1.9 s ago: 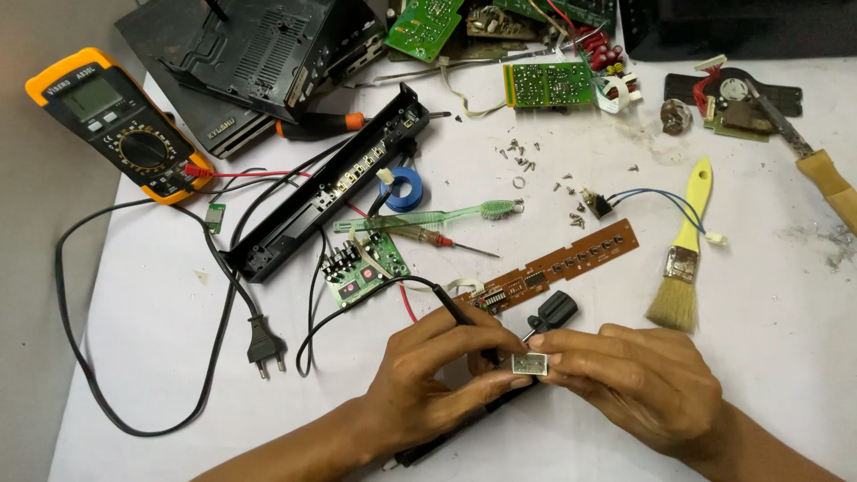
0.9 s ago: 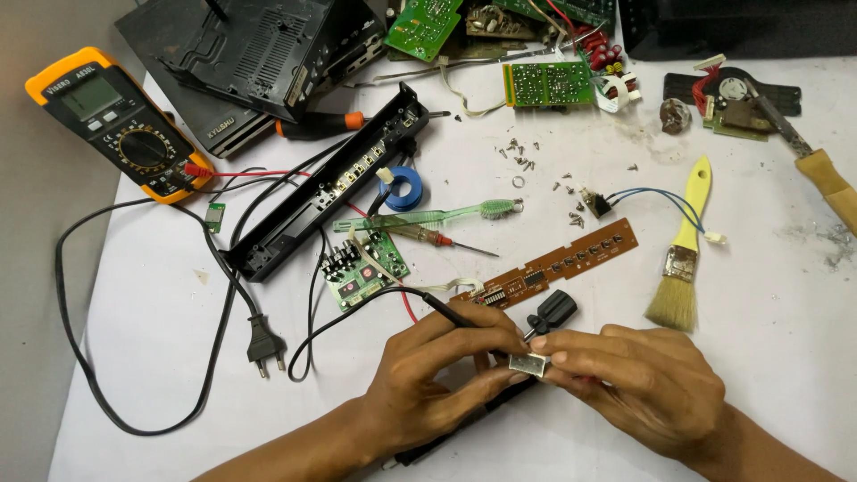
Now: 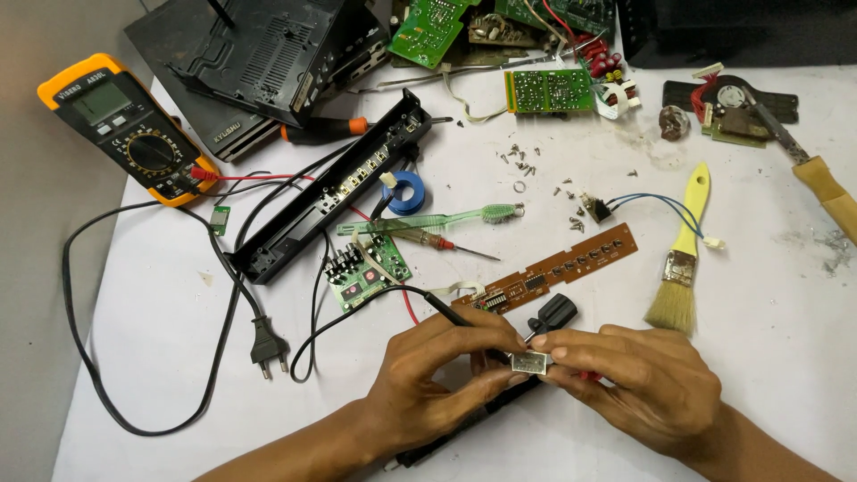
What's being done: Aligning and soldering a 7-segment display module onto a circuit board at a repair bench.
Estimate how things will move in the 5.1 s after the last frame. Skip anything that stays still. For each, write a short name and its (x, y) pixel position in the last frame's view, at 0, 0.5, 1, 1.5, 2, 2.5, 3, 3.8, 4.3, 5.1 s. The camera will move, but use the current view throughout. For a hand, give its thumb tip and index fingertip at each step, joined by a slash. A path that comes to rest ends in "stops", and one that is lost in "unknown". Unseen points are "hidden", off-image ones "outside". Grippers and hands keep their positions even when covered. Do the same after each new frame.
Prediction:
7-segment display module: (529, 363) (528, 363) (529, 363) (527, 359) (523, 345) (527, 343) (470, 284) (567, 314) (594, 273) (579, 269)
red multimeter probe: (589, 376) (590, 378) (590, 367) (591, 357) (587, 355) (590, 353) (582, 446) (610, 433) stops
black multimeter probe: (458, 319) (458, 319) (459, 320) (465, 311) (460, 296) (461, 298) (413, 279) (438, 282) (421, 303) hidden
left hand: (518, 372)/(520, 343) (520, 375)/(518, 343) (523, 375)/(523, 343) (522, 371)/(522, 343) (515, 360)/(515, 331) (515, 358)/(517, 328) (466, 301)/(462, 273) (470, 324)/(491, 293) (431, 314)/(437, 267) (486, 315)/(475, 278)
right hand: (544, 375)/(562, 348) (544, 372)/(561, 348) (545, 373)/(559, 353) (548, 360)/(547, 356) (538, 362)/(545, 334) (546, 358)/(549, 329) outside/(547, 422) (572, 330)/(575, 292) (607, 278)/(585, 259) (587, 281)/(585, 242)

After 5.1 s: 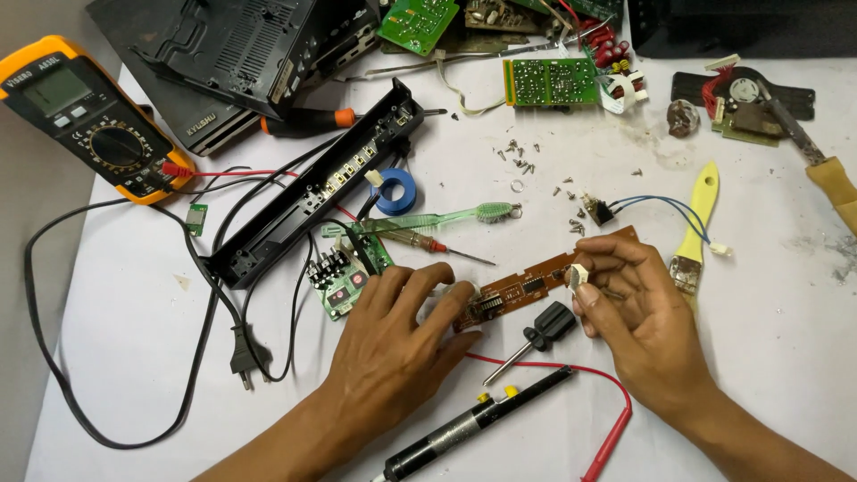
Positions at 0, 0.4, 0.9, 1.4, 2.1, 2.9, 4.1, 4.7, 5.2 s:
7-segment display module: (577, 277) (562, 282) (558, 285) (566, 295) (560, 284) (547, 293) (546, 324) (550, 336) (547, 336)
small green circuit board with AV jacks: (349, 276) (349, 276) (349, 276) (349, 276) (349, 276) (349, 276) (369, 289) (378, 290) (381, 291)
left hand: (478, 326)/(466, 288) (477, 319)/(455, 296) (473, 313)/(451, 284) (473, 310)/(449, 289) (460, 305)/(450, 282) (462, 305)/(452, 280) (455, 333)/(457, 305) (456, 344)/(483, 286) (455, 348)/(483, 286)
right hand: (586, 290)/(583, 249) (567, 302)/(575, 258) (565, 305)/(567, 272) (561, 305)/(558, 274) (558, 295)/(564, 274) (557, 296)/(559, 286) (554, 333)/(564, 317) (552, 345)/(568, 330) (547, 346)/(567, 328)

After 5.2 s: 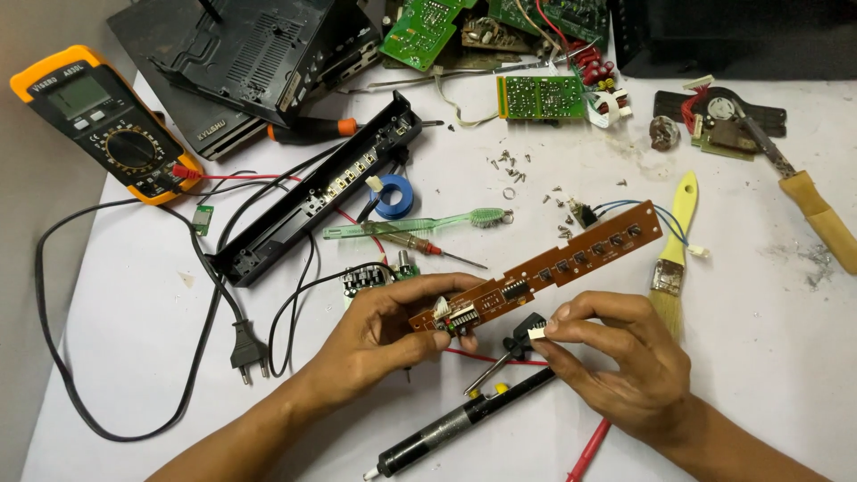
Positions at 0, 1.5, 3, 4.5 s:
7-segment display module: (538, 332) (558, 326) (553, 346) (515, 325)
left hand: (451, 339)/(479, 283) (442, 311)/(480, 293) (449, 316)/(485, 298) (473, 344)/(504, 312)
right hand: (539, 342)/(558, 324) (560, 349)/(587, 312) (550, 361)/(558, 334) (512, 340)/(536, 317)

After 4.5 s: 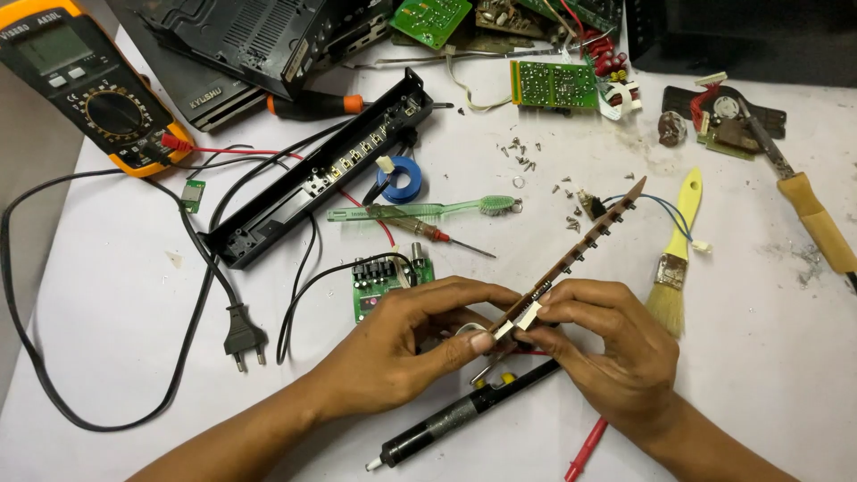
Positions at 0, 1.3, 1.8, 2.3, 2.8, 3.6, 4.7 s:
left hand: (494, 334)/(522, 303) (493, 338)/(525, 303) (494, 344)/(523, 306) (496, 352)/(522, 308) (498, 356)/(521, 311) (497, 354)/(523, 303) (502, 361)/(522, 309)

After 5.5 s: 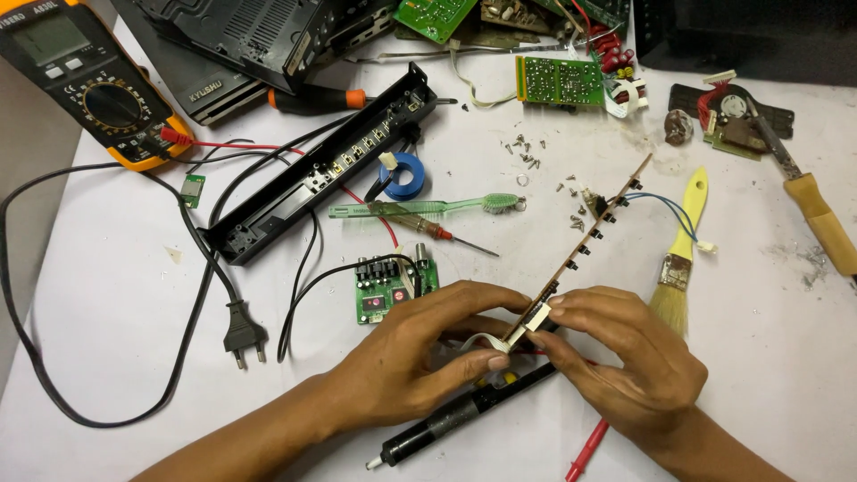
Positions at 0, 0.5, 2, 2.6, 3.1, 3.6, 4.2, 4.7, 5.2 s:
left hand: (505, 361)/(526, 308) (501, 353)/(521, 297) (497, 349)/(518, 293) (502, 353)/(522, 299) (504, 355)/(525, 300) (504, 362)/(520, 300) (503, 346)/(486, 288) (504, 347)/(490, 294) (505, 347)/(491, 294)
right hand: (529, 335)/(564, 315) (543, 328)/(574, 303) (538, 336)/(566, 312) (538, 336)/(566, 312) (538, 334)/(564, 313) (550, 332)/(581, 311) stops

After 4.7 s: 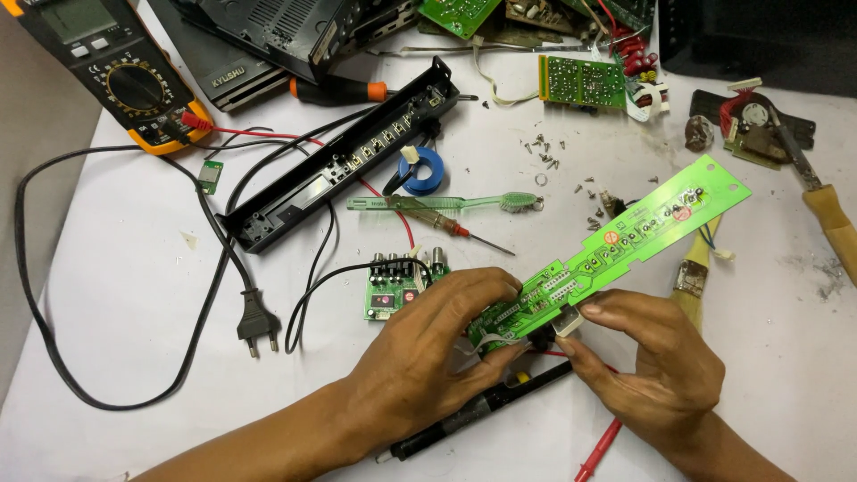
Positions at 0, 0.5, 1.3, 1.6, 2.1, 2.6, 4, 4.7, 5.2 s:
long brown circuit board with green underside: (605, 256) (606, 255) (597, 246) (591, 244) (605, 257) (604, 258) (600, 264) (593, 257) (592, 257)
left hand: (523, 346)/(512, 292) (524, 346)/(513, 291) (525, 352)/(521, 294) (518, 344)/(536, 292) (515, 341)/(546, 305) (515, 346)/(546, 306) (528, 369)/(545, 313) (524, 358)/(543, 307) (521, 357)/(541, 307)
right hand: (563, 336)/(604, 313) (562, 336)/(604, 311) (561, 340)/(606, 309) (566, 342)/(617, 311) (565, 344)/(617, 308) (565, 344)/(619, 308) (557, 335)/(585, 317) (566, 331)/(596, 305) (566, 330)/(579, 317)

